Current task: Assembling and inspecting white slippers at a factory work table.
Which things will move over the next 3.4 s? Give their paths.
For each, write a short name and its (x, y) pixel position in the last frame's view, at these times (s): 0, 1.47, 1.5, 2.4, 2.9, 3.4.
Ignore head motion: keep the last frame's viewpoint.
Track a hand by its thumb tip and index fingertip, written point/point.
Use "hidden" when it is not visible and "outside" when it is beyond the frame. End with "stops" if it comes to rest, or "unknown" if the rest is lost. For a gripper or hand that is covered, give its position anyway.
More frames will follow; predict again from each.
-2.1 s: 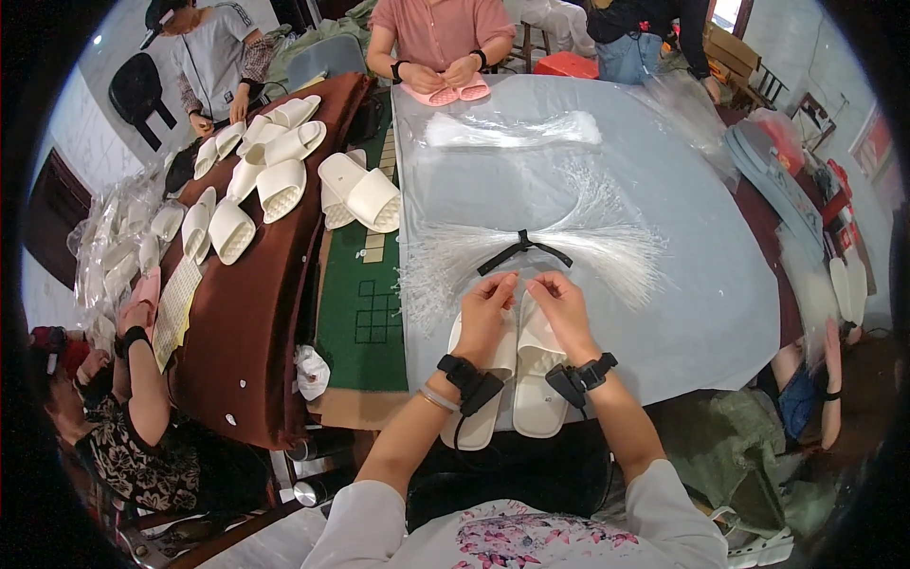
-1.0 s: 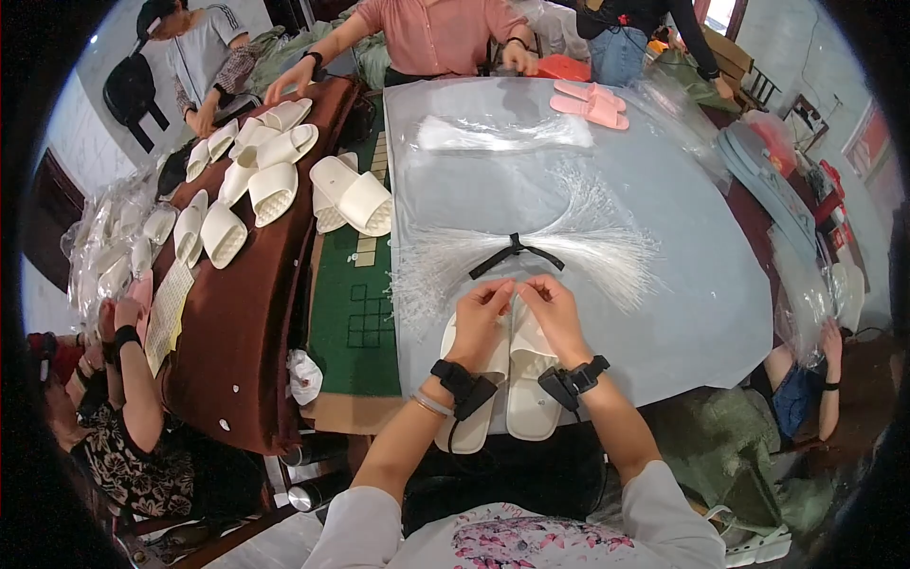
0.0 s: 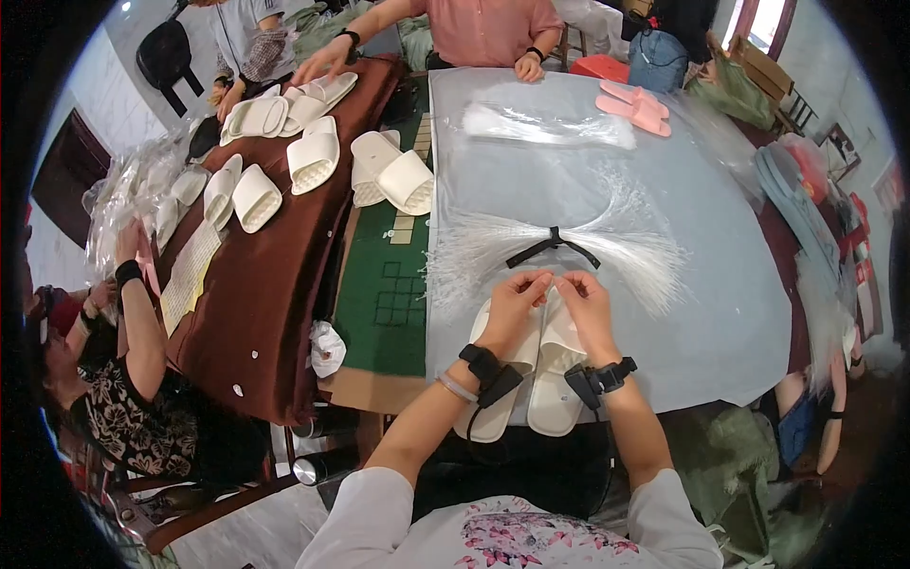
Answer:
left hand: (547, 279)/(552, 277) (535, 275)/(539, 273) (531, 274)/(534, 271) (550, 280)/(554, 279) (550, 282)/(553, 283) (535, 269)/(539, 258)
right hand: (561, 281)/(561, 282) (555, 282)/(556, 280) (553, 281)/(553, 279) (560, 284)/(560, 285) (562, 283)/(559, 284) (592, 296)/(592, 282)

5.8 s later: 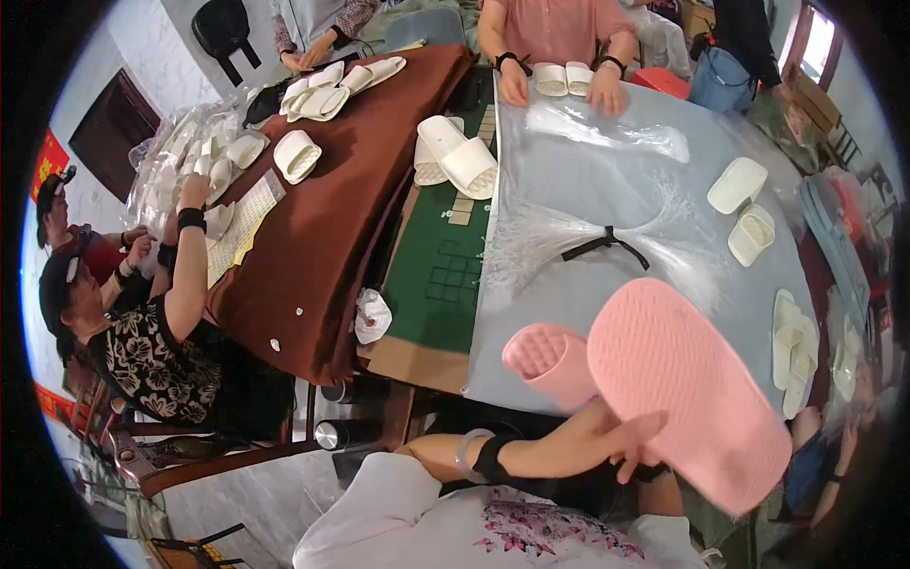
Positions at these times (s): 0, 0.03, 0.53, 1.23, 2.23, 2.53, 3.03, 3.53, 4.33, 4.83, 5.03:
pink slipper: (555, 364) (558, 365) (772, 280) stops
pink slipper: (688, 394) (693, 385) (649, 380) (757, 350) (776, 348) stops
white slipper: (464, 162) (464, 162) (464, 162) (464, 162) (463, 156) (470, 141) (425, 74) (670, 250) (804, 287) stops
white slipper: (431, 164) (431, 164) (431, 164) (431, 164) (417, 159) (433, 177) (593, 214) (747, 271) (828, 307) stops
pair of white slippers: hidden hidden hidden hidden (379, 153) (379, 153) (379, 153) (379, 153) (418, 162) (416, 169) (414, 181)
left hand: (656, 419)/(659, 430) (665, 411)/(661, 434) (573, 294)/(574, 271) (439, 190)/(409, 166) (452, 167)/(445, 159) (439, 168)/(431, 154) (399, 160)/(378, 134) (661, 363)/(687, 304) (457, 211)/(382, 169) (449, 207)/(416, 170) (447, 215)/(422, 179)
right hand: (616, 375)/(625, 355) (616, 378)/(624, 359) (712, 386)/(715, 376) (755, 353)/(764, 328) (710, 384)/(718, 361) (684, 372)/(709, 338) (536, 378)/(531, 331) (706, 327)/(698, 300) (704, 339)/(696, 322) (565, 281)/(556, 270) (524, 230)/(517, 231)

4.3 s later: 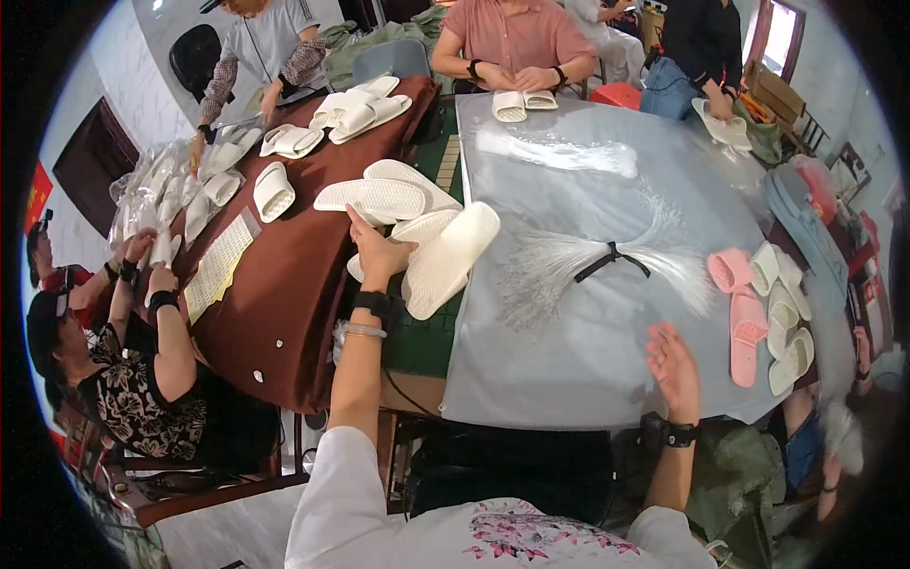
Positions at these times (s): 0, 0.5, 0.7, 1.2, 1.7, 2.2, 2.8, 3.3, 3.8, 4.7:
pair of white slippers: (377, 198) (376, 204) (375, 216) (478, 226) (751, 282) (749, 237) stops
pair of white slippers: (445, 256) (445, 256) (447, 260) (559, 262) (764, 262) (783, 299) stops
white slipper: (273, 192) (273, 192) (273, 192) (273, 192) (273, 192) (276, 187) (269, 170) (496, 204) (604, 339) (543, 362)
white slipper: hidden hidden hidden hidden hidden hidden (275, 144) (568, 115) (658, 347) (671, 373)
left hand: (418, 242)/(345, 206) (410, 239)/(377, 205) (409, 247)/(382, 213) (509, 270)/(539, 241) (684, 375)/(709, 370) (320, 193)/(289, 183) (276, 188)/(273, 186) (458, 258)/(464, 232) (593, 384)/(600, 331) (506, 379)/(513, 363)
right hand: (673, 338)/(663, 324) (526, 300)/(517, 290) (482, 255)/(476, 257) (545, 265)/(520, 248) (729, 313)/(724, 310) (725, 353)/(718, 347) (709, 354)/(705, 347) (656, 361)/(665, 305) (681, 369)/(659, 359) (715, 376)/(707, 357)

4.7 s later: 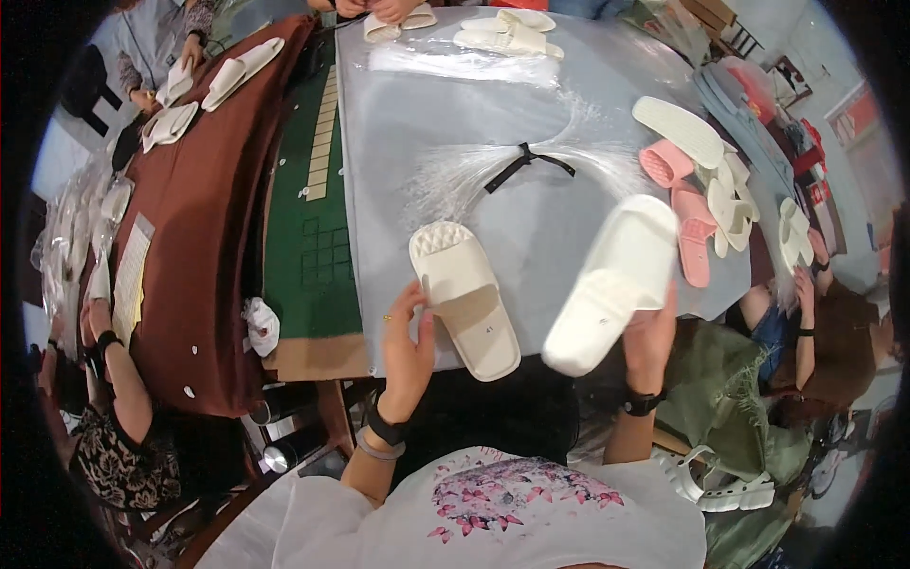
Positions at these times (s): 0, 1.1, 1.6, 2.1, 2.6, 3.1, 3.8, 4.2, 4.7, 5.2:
white slipper: (462, 296) (393, 321) (394, 320) (411, 306) (430, 285) stops
white slipper: (614, 284) (458, 299) (458, 299) (473, 293) (501, 282) stops
bundle of white plastic ties: (526, 154) (512, 166) (441, 141) (430, 153) stops
thin plastic tie: hidden hidden hidden hidden hidden (589, 222) (668, 234) (724, 282) (537, 351) (510, 362)
left hand: (428, 321)/(432, 302) (406, 328)/(378, 280) (411, 327)/(383, 280) (420, 311)/(392, 259) (422, 253)/(408, 192) (429, 189)/(414, 148) (431, 187)/(414, 148) (433, 180)/(411, 140) (507, 359)/(523, 334) (384, 371)/(384, 373)
right hand: (666, 285)/(652, 263) (509, 163)/(502, 150) (443, 137)/(437, 126) (481, 254)/(477, 225) (563, 240)/(566, 227) (606, 237)/(610, 232) (728, 263)/(730, 260) (771, 299)/(768, 289) (563, 348)/(547, 347) (653, 299)/(650, 291)

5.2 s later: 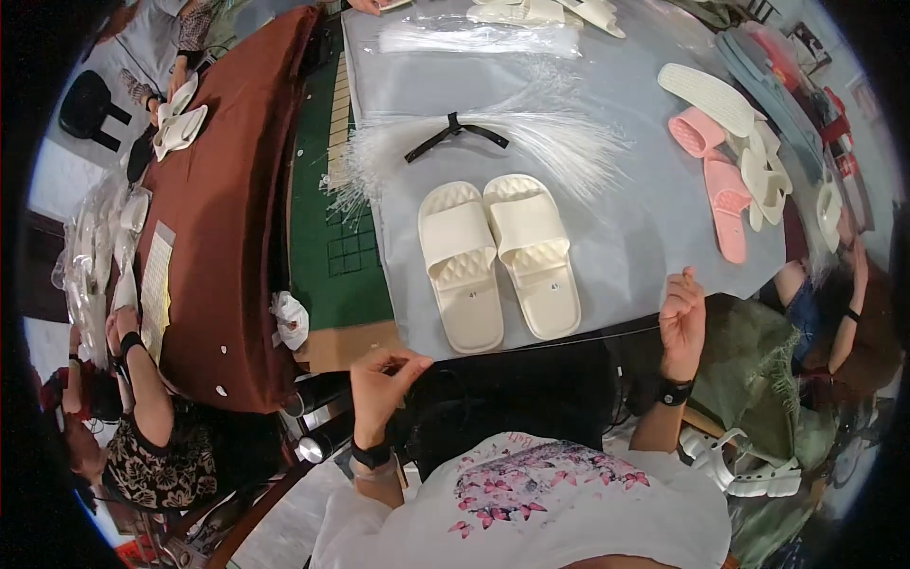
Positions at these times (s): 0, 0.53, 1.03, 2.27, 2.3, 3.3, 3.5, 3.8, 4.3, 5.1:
thin plastic tie: (547, 343) (535, 376) (527, 412) (469, 245) (469, 245) (483, 221) (490, 209) (528, 211) (541, 240) (530, 237)
left hand: (419, 355)/(419, 358) (406, 306)/(418, 327) (442, 305)/(450, 316) (476, 251)/(486, 249) (477, 251)/(486, 248) (492, 293)/(492, 274) (491, 234)/(485, 200) (511, 201)/(516, 199) (535, 221)/(523, 208) (529, 211)/(530, 203)
right hand: (692, 275)/(689, 266) (654, 303)/(643, 274) (605, 292)/(587, 271) (460, 219)/(464, 217) (459, 221)/(464, 218) (491, 175)/(484, 168) (509, 206)/(496, 200) (562, 236)/(542, 226) (548, 262)/(538, 259) (554, 259)/(542, 246)

